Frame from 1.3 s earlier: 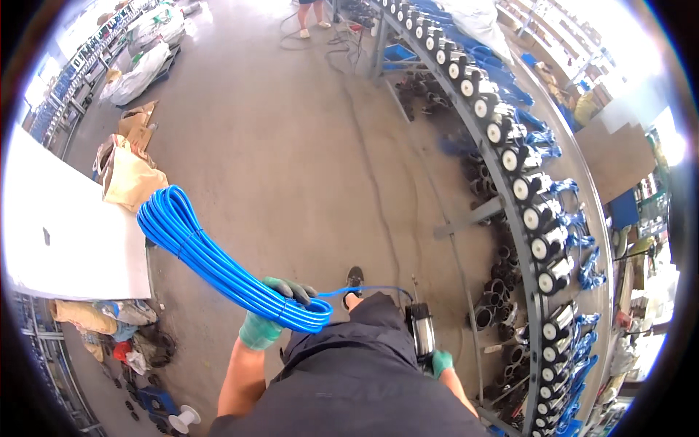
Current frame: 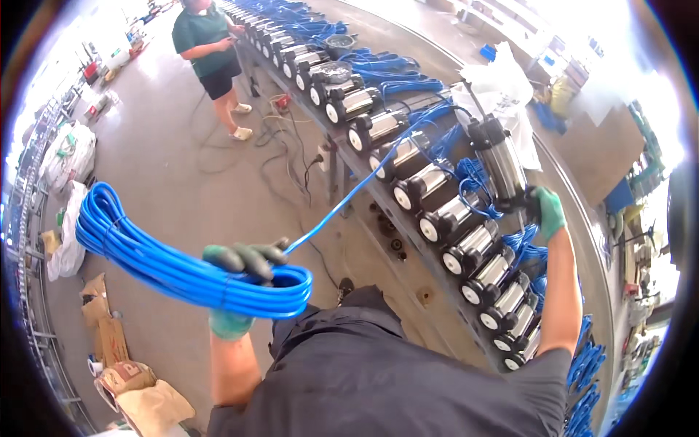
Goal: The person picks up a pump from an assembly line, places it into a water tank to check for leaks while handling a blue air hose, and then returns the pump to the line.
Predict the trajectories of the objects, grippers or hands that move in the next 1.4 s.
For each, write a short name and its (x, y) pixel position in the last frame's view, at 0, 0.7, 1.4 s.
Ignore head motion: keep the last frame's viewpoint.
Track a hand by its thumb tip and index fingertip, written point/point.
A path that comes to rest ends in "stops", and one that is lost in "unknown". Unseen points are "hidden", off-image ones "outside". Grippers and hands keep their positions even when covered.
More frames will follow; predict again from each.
coiled blue cable bundle: (183, 273) (367, 86) (383, 103)
steel and black pump: (500, 164) (464, 140) (464, 140)
left hand: (247, 306)/(239, 269) (369, 147)/(377, 142) (288, 100)/(286, 99)
right hand: (532, 196)/(524, 193) (346, 102)/(367, 83) (378, 118)/(394, 99)

